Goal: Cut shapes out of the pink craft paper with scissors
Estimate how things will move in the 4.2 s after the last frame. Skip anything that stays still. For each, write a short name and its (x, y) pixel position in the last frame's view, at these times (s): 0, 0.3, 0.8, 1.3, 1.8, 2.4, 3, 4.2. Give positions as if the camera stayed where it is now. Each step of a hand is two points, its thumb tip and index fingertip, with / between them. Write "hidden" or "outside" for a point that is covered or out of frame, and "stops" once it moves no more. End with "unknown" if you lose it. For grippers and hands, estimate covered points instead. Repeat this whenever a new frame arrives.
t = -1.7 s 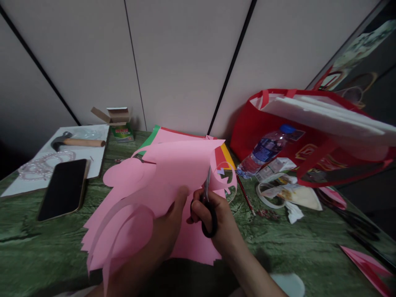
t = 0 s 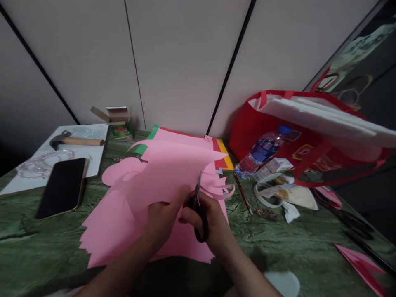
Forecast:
left hand: (186, 186)/(186, 202) (188, 188)/(189, 201) (186, 193)/(190, 206) (186, 193)/(190, 209) (186, 193)/(188, 209) (189, 188)/(190, 210) (189, 187)/(190, 210) (185, 182)/(189, 189)
right hand: (177, 212)/(184, 209) (180, 211)/(188, 207) (182, 209)/(190, 208) (181, 209)/(192, 209) (180, 210)/(190, 208) (181, 209)/(191, 210) (182, 208)/(191, 212) (173, 217)/(183, 219)

